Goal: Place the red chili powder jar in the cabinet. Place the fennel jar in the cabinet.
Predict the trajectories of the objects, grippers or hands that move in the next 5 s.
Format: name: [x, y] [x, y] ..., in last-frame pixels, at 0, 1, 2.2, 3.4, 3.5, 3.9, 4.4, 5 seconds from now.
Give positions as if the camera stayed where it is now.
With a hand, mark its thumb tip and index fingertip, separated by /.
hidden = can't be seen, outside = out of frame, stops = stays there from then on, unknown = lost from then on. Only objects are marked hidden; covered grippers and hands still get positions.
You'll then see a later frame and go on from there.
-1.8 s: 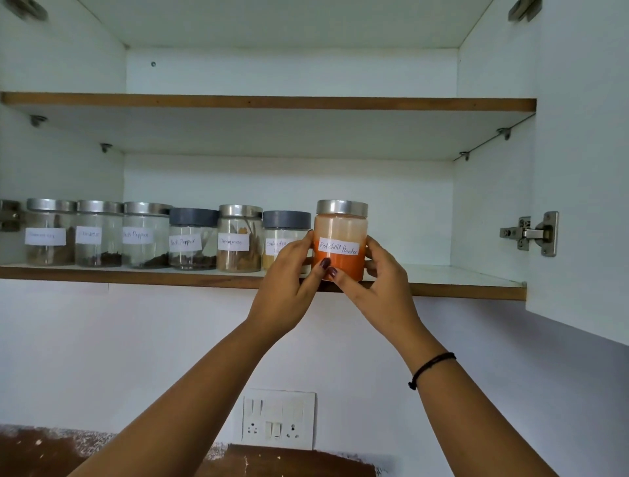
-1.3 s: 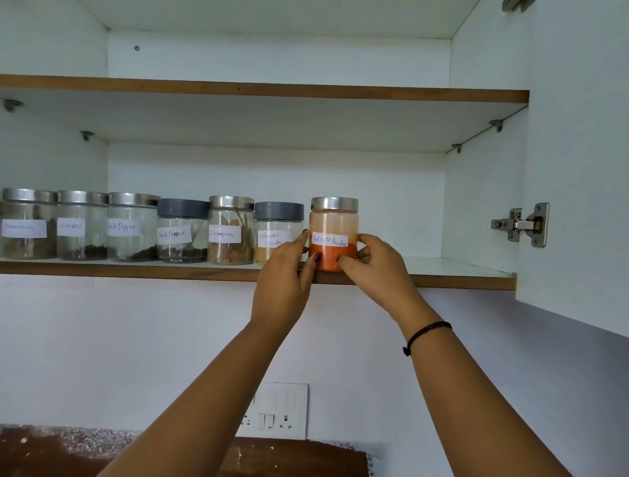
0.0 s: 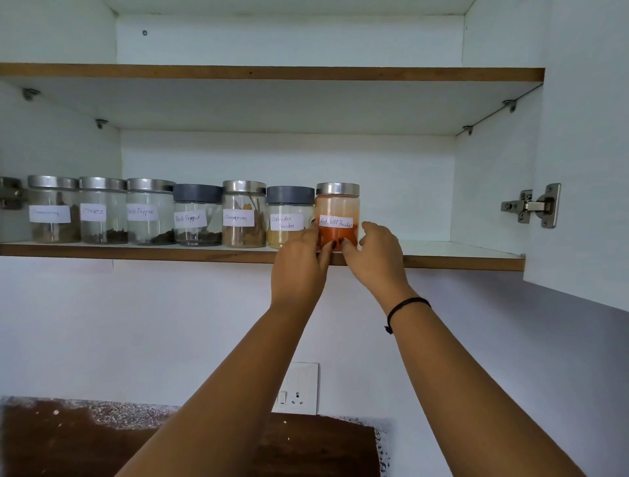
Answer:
left hand: [331, 237]/[319, 219] [315, 432]/[321, 423] outside outside outside outside outside/[342, 474] outside
right hand: [344, 236]/[359, 230] [362, 436]/[356, 447] outside outside outside outside outside outside/[304, 444]

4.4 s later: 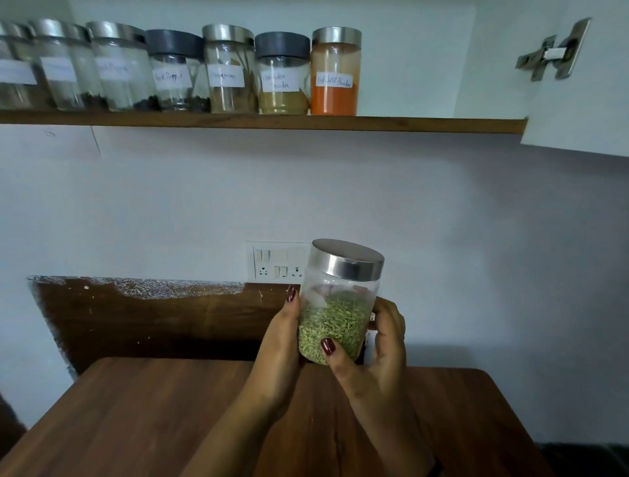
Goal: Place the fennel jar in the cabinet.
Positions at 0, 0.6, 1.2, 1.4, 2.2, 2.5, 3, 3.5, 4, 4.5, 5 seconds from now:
fennel jar with steel lid: [338, 302] [252, 275] [220, 288] [204, 281] [224, 245] [218, 249] [221, 241] [245, 252] [287, 245] [359, 165] [404, 58]
left hand: [294, 291]/[339, 286] [247, 288]/[282, 293] [208, 280]/[262, 275] [201, 271]/[248, 268] [209, 247]/[264, 245] [211, 247]/[261, 242] [229, 244]/[264, 252] [231, 241]/[281, 246] [264, 232]/[307, 244] [347, 202]/[335, 159] [383, 107]/[368, 68]
right hand: [326, 333]/[355, 291] [257, 317]/[308, 267] [241, 318]/[283, 266] [239, 309]/[276, 260] [253, 277]/[283, 243] [259, 269]/[278, 247] [240, 279]/[285, 243] [268, 287]/[298, 258] [286, 299]/[323, 254] [358, 221]/[386, 186] [389, 119]/[435, 72]

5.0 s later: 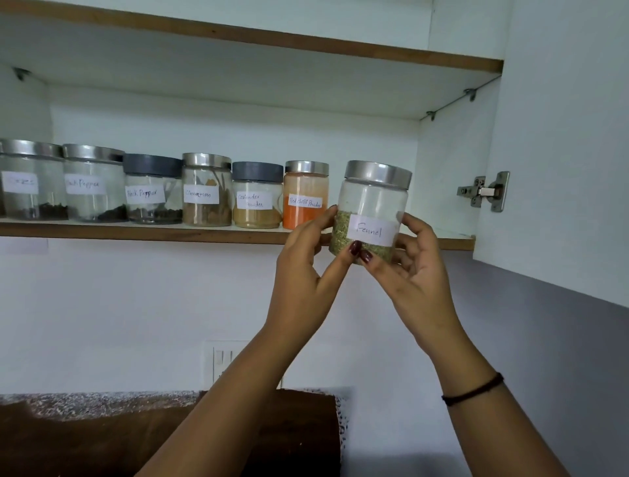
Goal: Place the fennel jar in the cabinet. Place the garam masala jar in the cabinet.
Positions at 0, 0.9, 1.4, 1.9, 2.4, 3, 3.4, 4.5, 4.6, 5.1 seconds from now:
fennel jar with steel lid: [370, 212] [364, 200] [358, 200] [357, 200] [353, 200] [351, 200] stops
left hand: [352, 244]/[337, 206] [354, 219]/[339, 193] [353, 219]/[334, 193] [349, 221]/[337, 199] [347, 222]/[337, 204] [342, 222]/[336, 205] [337, 219]/[339, 208] [341, 459]/[357, 465] outside outside
right hand: [359, 255]/[396, 212] [361, 226]/[384, 192] [359, 225]/[376, 195] [357, 224]/[380, 198] [364, 223]/[380, 200] [360, 221]/[377, 211] [368, 221]/[373, 219] outside outside outside

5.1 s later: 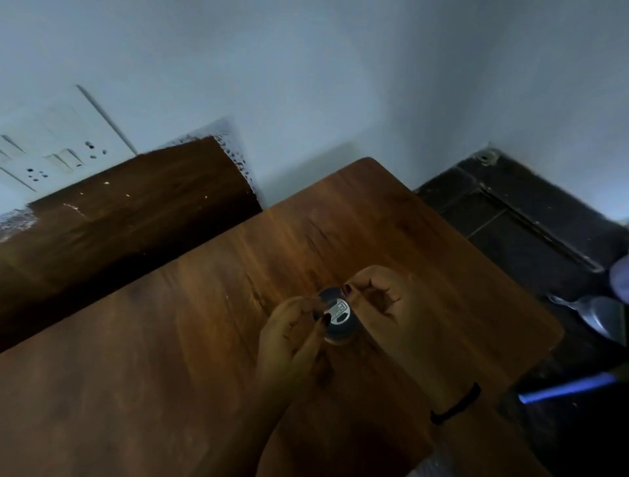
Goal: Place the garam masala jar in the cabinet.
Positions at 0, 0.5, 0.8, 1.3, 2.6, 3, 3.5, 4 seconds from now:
garam masala jar with grey lid: [337, 317] [337, 314] [317, 307] [241, 282] outside hidden hidden hidden
left hand: [323, 317]/[329, 298] [349, 333]/[321, 292] [327, 324]/[299, 282] [230, 288]/[209, 241] unknown
right hand: [348, 291]/[344, 285] [361, 329]/[368, 276] [346, 310]/[346, 278] [249, 330]/[260, 281] unknown

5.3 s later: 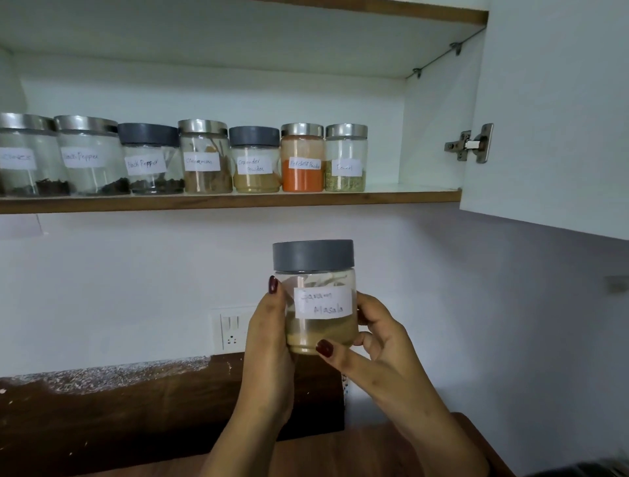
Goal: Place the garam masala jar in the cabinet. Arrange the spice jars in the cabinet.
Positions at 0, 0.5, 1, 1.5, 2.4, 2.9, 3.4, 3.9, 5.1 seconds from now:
garam masala jar with grey lid: [316, 297] [395, 223] [413, 159] [396, 161] [393, 163] [396, 160] [396, 160] [396, 160] hidden
left hand: [282, 278]/[321, 271] [391, 234]/[359, 196] [400, 182]/[394, 157] [374, 184]/[378, 161] [370, 202]/[373, 177] [367, 196]/[376, 173] [367, 194]/[364, 181] [258, 180]/[267, 173] outside
right hand: [318, 350]/[330, 291] [385, 261]/[403, 223] [402, 189]/[430, 167] [387, 185]/[410, 169] [388, 181]/[408, 175] [392, 178]/[424, 173] [387, 184]/[391, 181] [303, 181]/[307, 190] outside

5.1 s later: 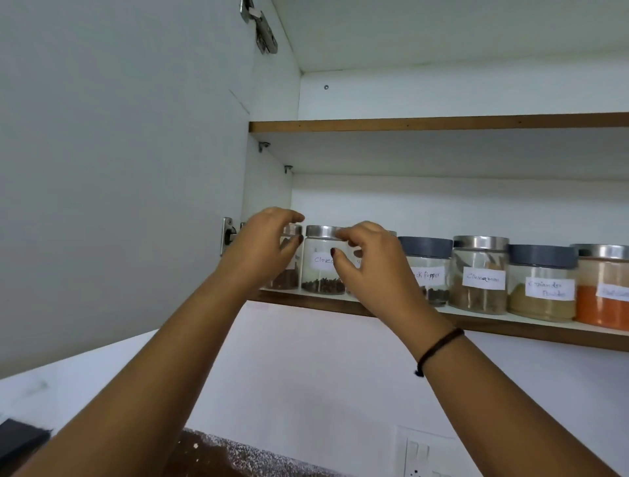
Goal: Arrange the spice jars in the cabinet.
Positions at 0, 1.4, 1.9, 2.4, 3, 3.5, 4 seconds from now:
left hand: [299, 233]/[302, 212] [296, 233]/[294, 225] [300, 232]/[297, 227] unknown
right hand: [336, 246]/[333, 231] [324, 223]/[321, 223] [326, 221]/[323, 223] unknown

